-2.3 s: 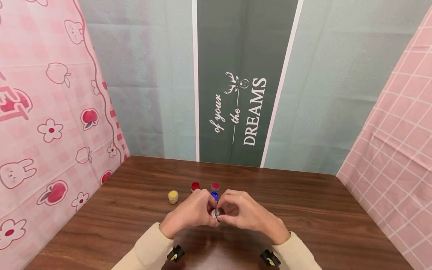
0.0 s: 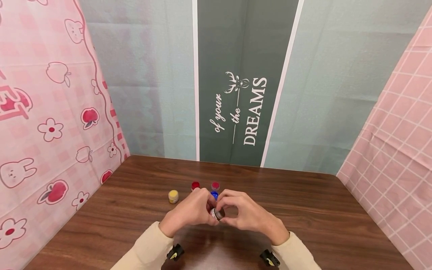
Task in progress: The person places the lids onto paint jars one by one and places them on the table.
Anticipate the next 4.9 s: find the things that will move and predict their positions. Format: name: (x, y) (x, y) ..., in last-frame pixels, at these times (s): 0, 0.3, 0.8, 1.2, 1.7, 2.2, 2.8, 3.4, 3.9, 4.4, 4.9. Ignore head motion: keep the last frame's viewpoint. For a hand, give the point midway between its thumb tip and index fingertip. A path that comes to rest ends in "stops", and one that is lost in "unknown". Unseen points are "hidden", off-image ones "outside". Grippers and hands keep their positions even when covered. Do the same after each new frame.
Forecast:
brown paint jar: (214, 214) (214, 213) (214, 213) (214, 213) (214, 213) (214, 214) (215, 214) (221, 229) stops
clear lid with brown paint: (219, 214) (219, 213) (218, 213) (219, 212) (219, 214) (219, 214) (219, 212) (221, 225) stops
left hand: (221, 222) (221, 223) (220, 222) (221, 222) (221, 222) (222, 223) (220, 220) (226, 235) (225, 235) (217, 216) (215, 203)
right hand: (223, 220) (223, 220) (222, 218) (222, 219) (223, 220) (222, 220) (228, 210) (234, 206) stops

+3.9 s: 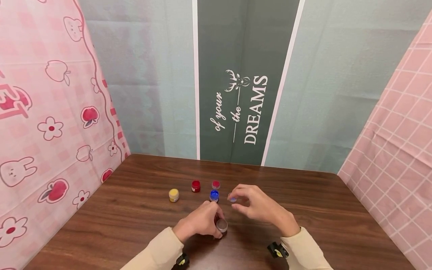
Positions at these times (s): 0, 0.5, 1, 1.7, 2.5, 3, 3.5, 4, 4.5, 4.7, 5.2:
blue paint jar: (215, 197) (215, 197) (214, 196) (213, 197) (214, 202) (215, 203) (217, 203) (218, 203) (220, 205) stops
left hand: (226, 234) (218, 214) (215, 201) (219, 202) (219, 207) (220, 208) (222, 210) (222, 208) (224, 211) stops

